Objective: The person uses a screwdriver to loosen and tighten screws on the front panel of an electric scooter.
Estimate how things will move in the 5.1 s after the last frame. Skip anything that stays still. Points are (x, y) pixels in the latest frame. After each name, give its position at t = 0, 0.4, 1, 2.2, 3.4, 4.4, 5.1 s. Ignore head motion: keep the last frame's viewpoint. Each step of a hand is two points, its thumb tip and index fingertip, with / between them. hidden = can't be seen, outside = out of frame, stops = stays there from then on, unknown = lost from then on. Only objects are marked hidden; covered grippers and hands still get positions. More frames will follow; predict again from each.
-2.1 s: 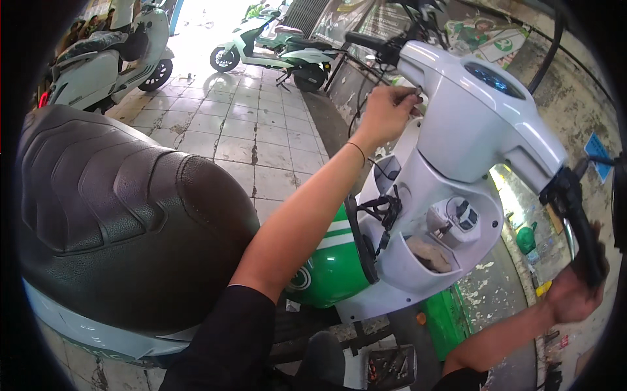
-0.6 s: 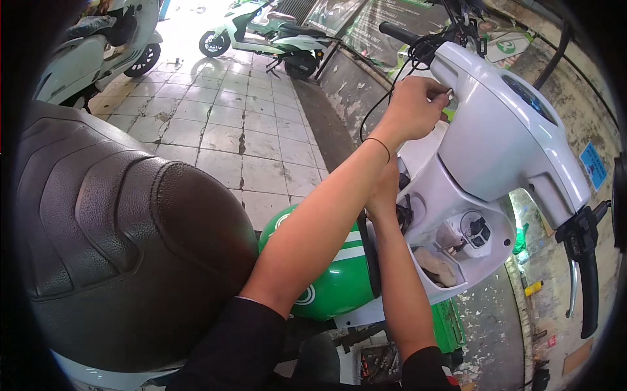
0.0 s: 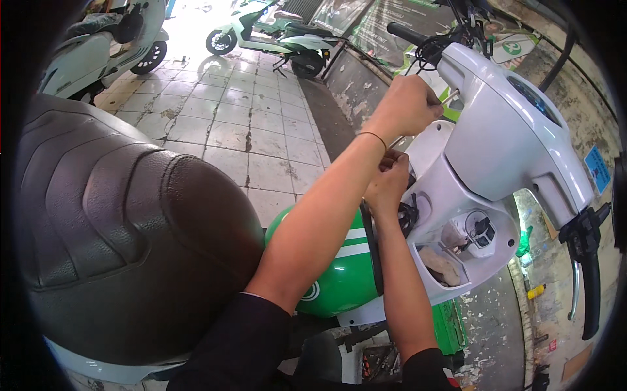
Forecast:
long screwdriver with green and black handle: (404, 140) (385, 143) (378, 138) (382, 139) (372, 146) (365, 146) (367, 143)
left hand: (439, 109)/(434, 103) (358, 146)/(345, 159) (341, 193)/(329, 176) (339, 187)/(337, 173) (342, 187)/(332, 176) (339, 185)/(330, 181) (333, 178)/(327, 169)
right hand: (377, 149)/(385, 149) (372, 141)/(375, 148) (369, 138)/(370, 144) (384, 133)/(381, 139) (372, 138)/(379, 143) (338, 159)/(349, 164) (337, 158)/(347, 160)

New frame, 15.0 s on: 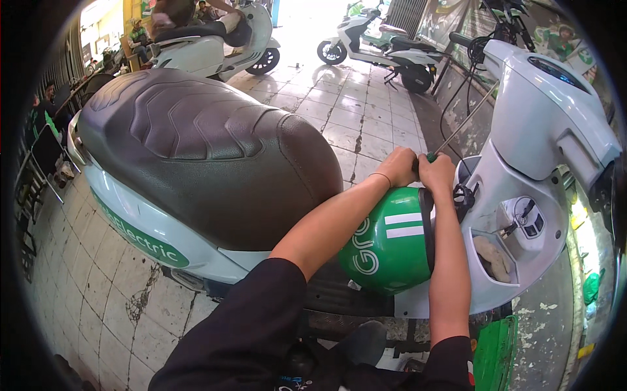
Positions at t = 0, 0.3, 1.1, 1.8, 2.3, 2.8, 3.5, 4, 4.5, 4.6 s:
long screwdriver with green and black handle: (446, 143) (445, 143) (448, 141) (446, 145) (447, 141) (447, 145) (449, 143) (443, 145) (439, 123) (481, 142)
right hand: (421, 151)/(432, 160) (421, 149)/(433, 159) (424, 149)/(437, 150) (422, 151)/(435, 157) (423, 151)/(431, 147) (423, 152)/(436, 159) (427, 150)/(438, 154) (420, 156)/(428, 159) (441, 141)/(442, 137) (461, 164)/(457, 155)

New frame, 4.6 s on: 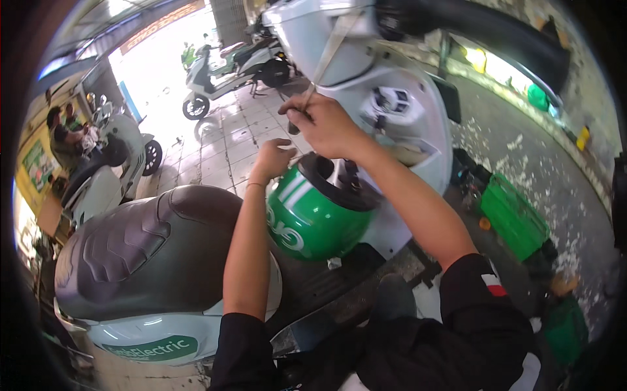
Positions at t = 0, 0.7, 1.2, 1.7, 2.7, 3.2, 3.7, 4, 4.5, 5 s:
long screwdriver with green and black handle: (312, 86) (491, 292) (466, 287) (466, 287) (466, 287) hidden hidden hidden (259, 388) (190, 385)
black T-handle wrench: hidden (422, 350) (421, 348) (438, 331) (473, 286) hidden hidden hidden hidden (217, 386)
cordless impact driver: hidden (462, 348) (462, 348) (462, 348) (443, 362) (468, 296) (460, 299) (415, 340) outside outside
rectangular metal tool tray: hidden (467, 288) (467, 288) (467, 288) (467, 288) (463, 285) (451, 295) (422, 315) (308, 379) (243, 386)
left hand: (295, 149)/(289, 143) (274, 273)/(271, 257) (250, 306)/(244, 293) (302, 295)/(299, 285) (426, 305)/(426, 288) (270, 380)/(256, 371) outside outside (145, 376)/(142, 368) (160, 376)/(162, 368)
right hand: (295, 118)/(290, 115) (481, 299)/(484, 299) (424, 336)/(432, 331) (465, 299)/(470, 297) (435, 370)/(440, 364) (456, 293)/(460, 280) (438, 292)/(445, 288) (397, 323)/(405, 324) outside/(311, 386) outside

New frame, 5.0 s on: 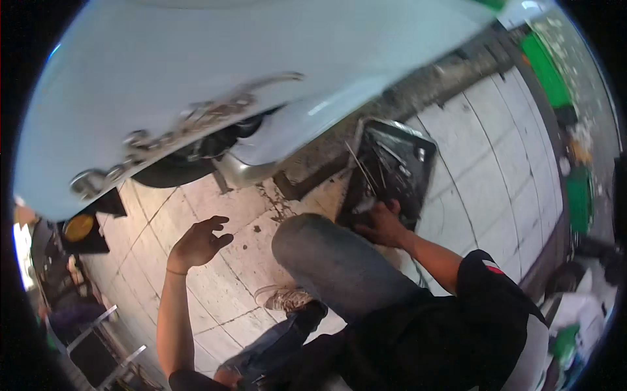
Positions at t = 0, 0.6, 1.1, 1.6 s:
long screwdriver with green and black handle: (367, 181) (350, 222) stops
black T-handle wrench: (382, 176) hidden hidden (384, 200)
cordless impact driver: (367, 217) (369, 213) (381, 249) (329, 223)
rectangular metal tool tray: (389, 176) (393, 178) (384, 195) (384, 195)
left hand: (232, 236)/(226, 218) (365, 196)/(359, 181) (367, 186)/(374, 177) (303, 164)/(320, 170)
right hand: (361, 229)/(369, 214) (386, 205)/(391, 197) (371, 252)/(377, 236) (317, 224)/(318, 212)

